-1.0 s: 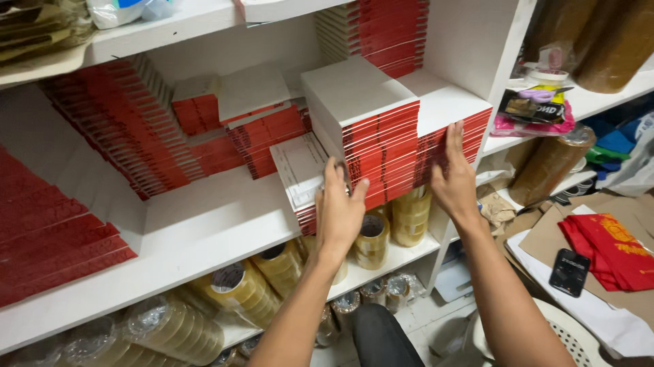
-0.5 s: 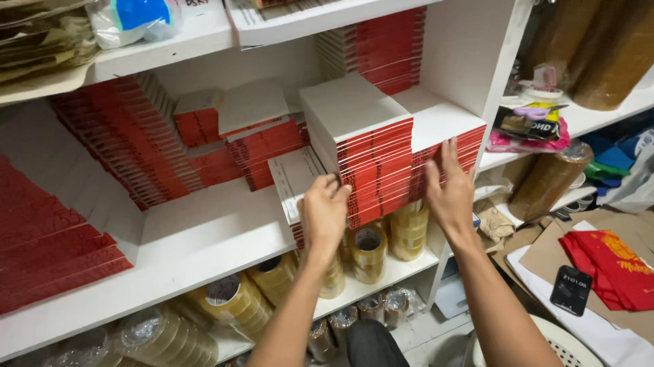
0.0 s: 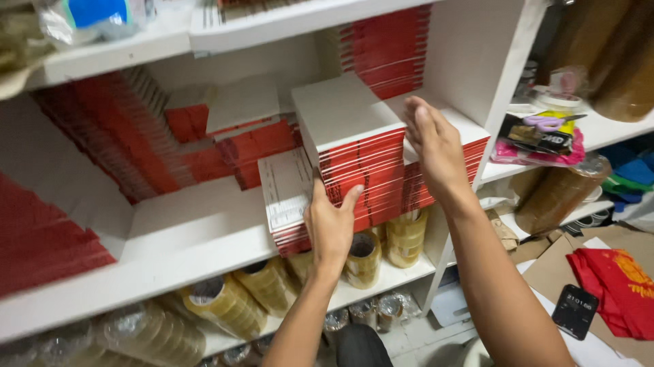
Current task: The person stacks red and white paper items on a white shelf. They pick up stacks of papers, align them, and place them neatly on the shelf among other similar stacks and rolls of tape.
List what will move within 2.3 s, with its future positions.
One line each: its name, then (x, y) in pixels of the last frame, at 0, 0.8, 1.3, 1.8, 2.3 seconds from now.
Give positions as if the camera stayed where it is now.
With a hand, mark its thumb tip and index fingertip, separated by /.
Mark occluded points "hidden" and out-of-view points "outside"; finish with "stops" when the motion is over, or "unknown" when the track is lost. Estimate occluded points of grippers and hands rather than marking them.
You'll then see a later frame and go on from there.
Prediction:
left hand: (364, 192)/(326, 179) (352, 169)/(321, 160) (342, 155)/(327, 154) (350, 155)/(302, 132) (352, 160)/(304, 136)
right hand: (423, 112)/(413, 98) (385, 105)/(375, 107) (387, 101)/(373, 102) (388, 110)/(376, 132) (399, 108)/(388, 129)

